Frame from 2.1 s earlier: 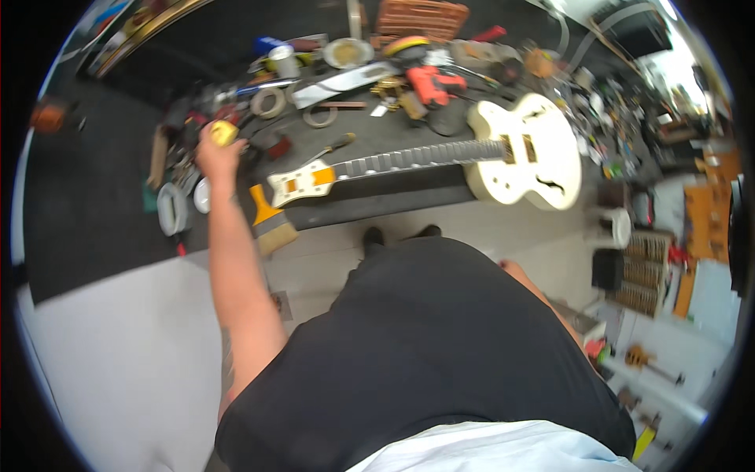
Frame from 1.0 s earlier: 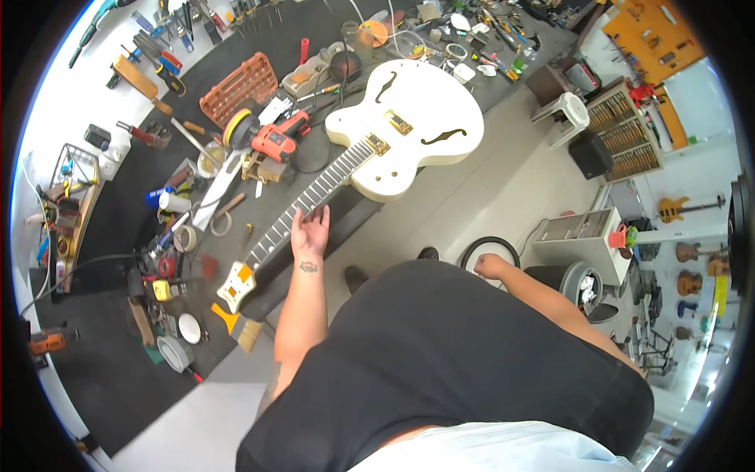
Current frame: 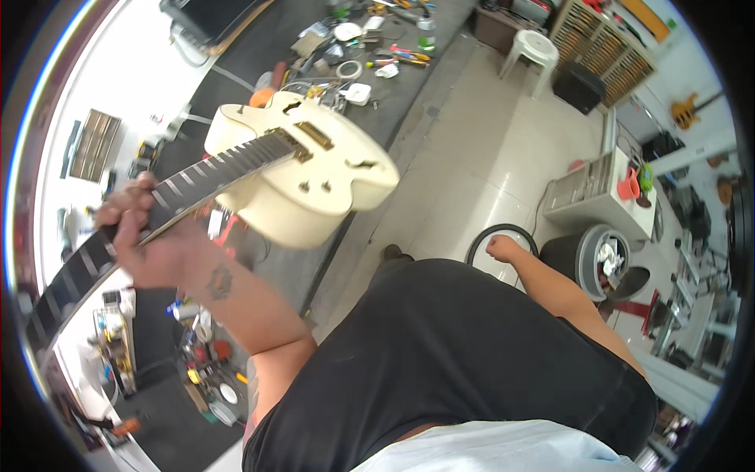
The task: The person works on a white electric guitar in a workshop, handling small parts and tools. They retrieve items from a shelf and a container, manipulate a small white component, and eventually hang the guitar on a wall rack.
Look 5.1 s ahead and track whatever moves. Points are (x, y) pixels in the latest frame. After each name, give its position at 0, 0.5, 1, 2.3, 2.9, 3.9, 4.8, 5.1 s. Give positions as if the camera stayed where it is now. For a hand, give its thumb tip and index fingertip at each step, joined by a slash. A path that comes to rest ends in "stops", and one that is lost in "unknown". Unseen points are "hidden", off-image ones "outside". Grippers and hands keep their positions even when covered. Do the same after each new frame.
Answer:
white hollow-body electric guitar: (293, 146) (385, 110) (526, 67) (605, 29) (660, 66) (710, 129) hidden hidden
right hand: (489, 251)/(492, 251) (496, 285)/(498, 289) (536, 258)/(537, 266) (605, 137)/(602, 142) (661, 116)/(659, 119) (685, 192)/(684, 194) (717, 156)/(715, 150) (725, 147)/(723, 140)

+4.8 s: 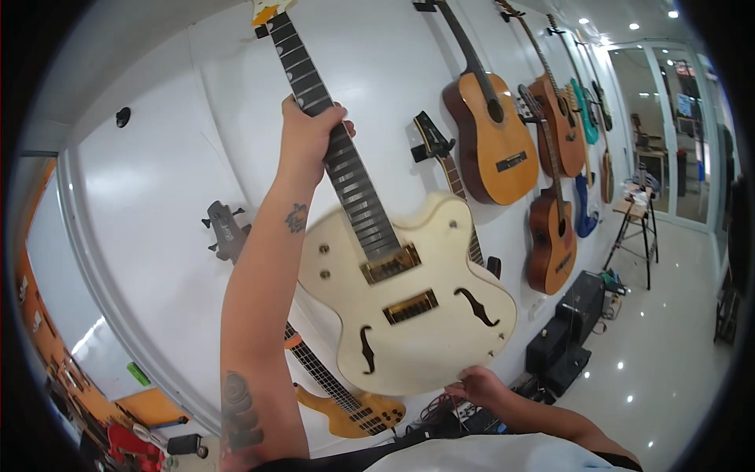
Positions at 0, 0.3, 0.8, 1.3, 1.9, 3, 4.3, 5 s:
white hollow-body electric guitar: (388, 260) (349, 202) (334, 173) (332, 173) (327, 173) (321, 177) (324, 173) (333, 176)
left hand: (343, 110)/(323, 98) (334, 106)/(297, 82) (319, 88)/(291, 72) (319, 92)/(292, 75) (287, 57)/(259, 54) (261, 28)/(256, 11) (285, 22)/(267, 16) (296, 39)/(279, 25)
right hand: (465, 374)/(451, 368) (444, 330)/(427, 325) (425, 297)/(405, 297) (417, 289)/(397, 292) (413, 282)/(394, 289) (411, 283)/(394, 297) (419, 278)/(400, 291) (419, 279)/(399, 293)

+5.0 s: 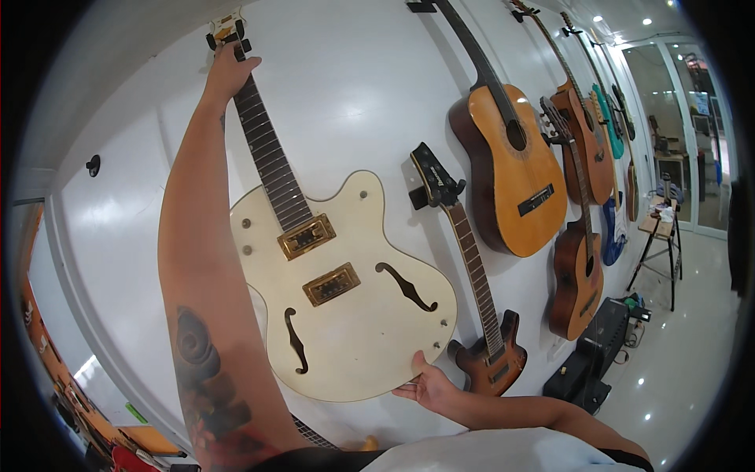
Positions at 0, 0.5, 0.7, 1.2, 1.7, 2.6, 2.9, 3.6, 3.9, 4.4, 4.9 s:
white hollow-body electric guitar: (306, 237) (298, 238) (299, 239) (301, 240) (296, 244) (297, 243) (304, 240) (295, 245) stops
left hand: (257, 56)/(239, 42) (255, 36)/(236, 33) (258, 35)/(240, 32) (255, 33)/(236, 34) (256, 39)/(232, 29) (254, 41)/(228, 28) (236, 32)/(210, 29) (214, 41)/(200, 35) (212, 39)/(201, 37) (218, 36)/(210, 39) (218, 37)/(203, 35)
right hand: (419, 350)/(397, 361) (413, 353)/(393, 362) (413, 354)/(394, 363) (415, 352)/(395, 362) (408, 356)/(389, 365) (404, 357)/(387, 365) (415, 352)/(398, 359) (410, 355)/(393, 365) (408, 363)/(389, 375) stops

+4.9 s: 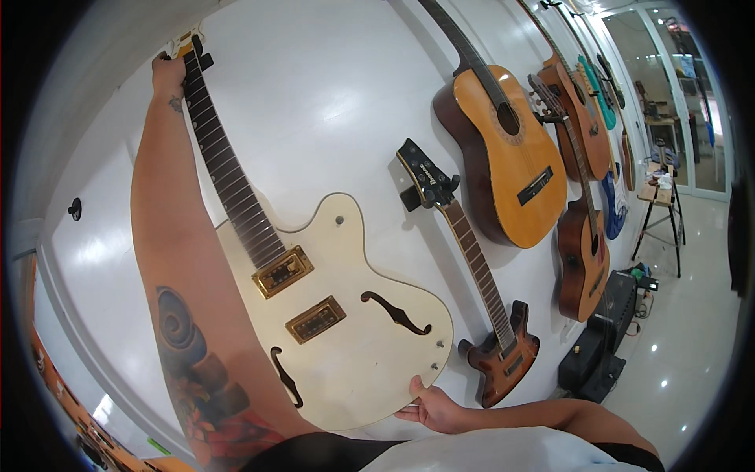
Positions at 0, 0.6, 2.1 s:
white hollow-body electric guitar: (283, 271) (289, 268) (300, 259)
left hand: (180, 57)/(165, 57) (192, 65)/(177, 65) (198, 130)/(179, 118)
right hand: (415, 376)/(397, 387) (421, 368)/(402, 377) (446, 429)/(440, 433)

